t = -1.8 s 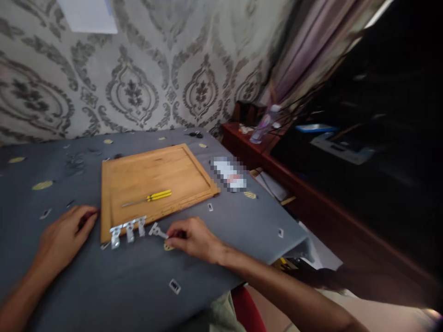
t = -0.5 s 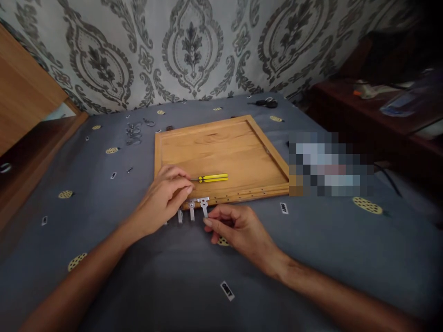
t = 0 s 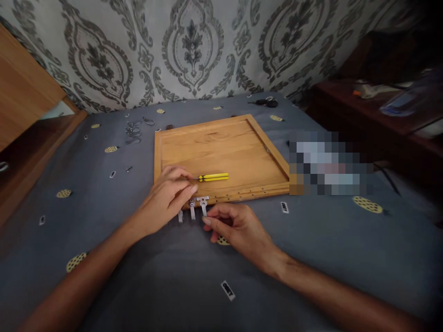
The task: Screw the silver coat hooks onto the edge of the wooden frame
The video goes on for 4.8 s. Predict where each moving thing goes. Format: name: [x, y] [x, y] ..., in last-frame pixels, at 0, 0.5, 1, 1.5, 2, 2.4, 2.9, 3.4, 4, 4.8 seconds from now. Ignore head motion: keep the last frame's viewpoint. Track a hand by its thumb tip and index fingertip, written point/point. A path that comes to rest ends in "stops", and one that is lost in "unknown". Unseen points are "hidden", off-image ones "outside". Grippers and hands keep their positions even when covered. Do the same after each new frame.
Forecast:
left hand: [195, 186]/[192, 201] [197, 187]/[191, 205] [199, 193]/[192, 208] [201, 199]/[194, 211] [202, 203]/[197, 209] [203, 210]/[204, 204] [202, 207]/[205, 203] [203, 208]/[205, 203] [204, 212]/[205, 203] [207, 213]/[204, 202]

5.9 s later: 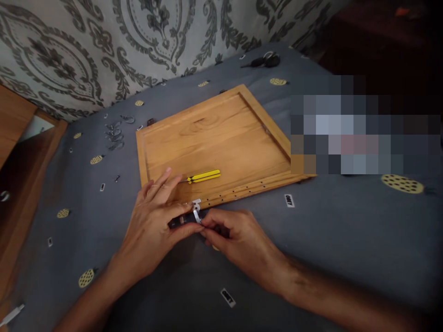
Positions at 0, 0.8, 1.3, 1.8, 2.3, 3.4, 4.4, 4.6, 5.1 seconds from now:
small screw: [118, 177] [118, 177] [118, 177] [128, 174] [146, 170] [190, 206] [194, 204] stops
left hand: [197, 221]/[194, 206] [204, 230]/[196, 209] [205, 231]/[193, 210] [205, 231]/[191, 212] [199, 227]/[192, 213] stops
right hand: [201, 229]/[201, 239] [205, 210]/[202, 211] [121, 181]/[119, 180] unknown

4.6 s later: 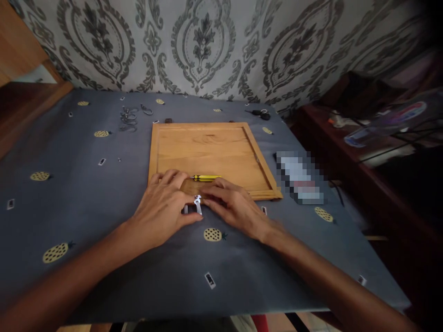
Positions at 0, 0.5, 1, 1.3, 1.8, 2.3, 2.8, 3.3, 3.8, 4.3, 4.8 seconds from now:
right hand: [206, 198]/[199, 195] [203, 201]/[199, 199] [205, 203]/[201, 200] [210, 201]/[202, 201] [210, 207]/[201, 205] [207, 207]/[201, 207] [207, 209]/[200, 207] [206, 210]/[201, 208] [205, 210]/[199, 207] [221, 195]/[209, 197] [223, 182]/[214, 174]

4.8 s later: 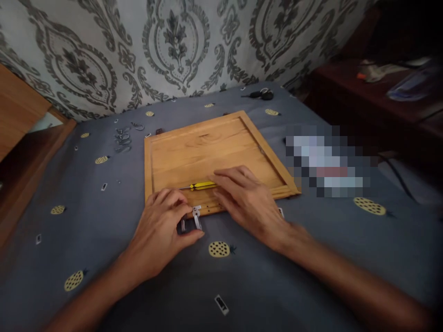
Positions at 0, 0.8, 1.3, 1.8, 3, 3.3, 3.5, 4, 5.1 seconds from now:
yellow and black screwdriver: [195, 186] [244, 177] [206, 190] [201, 194] [183, 206] [182, 203] [182, 211] [182, 208] [175, 206]
right hand: [218, 190]/[207, 183] [249, 157]/[250, 166] [197, 178]/[201, 178] [196, 180]/[201, 184] [171, 201]/[191, 186] [182, 193]/[174, 176] [174, 207]/[189, 193] [179, 205]/[185, 189] [166, 204]/[170, 184]

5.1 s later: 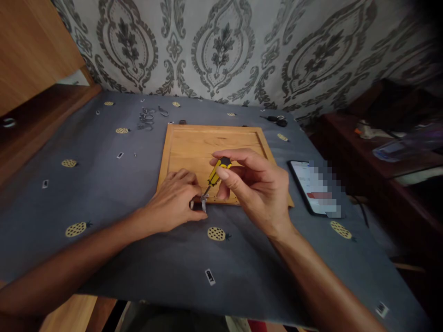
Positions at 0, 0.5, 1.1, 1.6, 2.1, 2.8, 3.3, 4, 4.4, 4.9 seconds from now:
yellow and black screwdriver: [215, 176] [217, 177] [217, 178] [218, 177] [219, 177] [220, 175] [221, 175] [227, 176] [229, 176] [241, 168]
right hand: [213, 171]/[214, 159] [216, 171]/[213, 156] [216, 172]/[211, 158] [215, 172]/[212, 156] [213, 174]/[213, 156] [208, 172]/[214, 170] [210, 175]/[215, 172] [220, 175]/[223, 167] [221, 177]/[230, 170] [239, 154]/[244, 159]

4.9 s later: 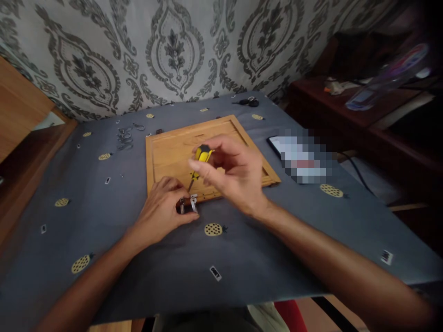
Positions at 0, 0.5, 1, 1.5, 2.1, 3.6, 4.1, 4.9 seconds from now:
yellow and black screwdriver: [197, 168] [221, 209] hidden hidden hidden hidden hidden [231, 188]
left hand: [196, 212]/[189, 206] [197, 214]/[188, 205] [196, 213]/[186, 206] [176, 195]/[182, 190] [183, 224]/[187, 188] [189, 216]/[188, 186] [191, 216]/[190, 185] [194, 214]/[189, 184]
right hand: [186, 158]/[201, 158] [210, 206]/[198, 204] [216, 210]/[198, 198] [219, 208]/[198, 199] [220, 211]/[199, 200] [217, 211]/[198, 200] [217, 211]/[198, 200] [221, 166]/[216, 145]

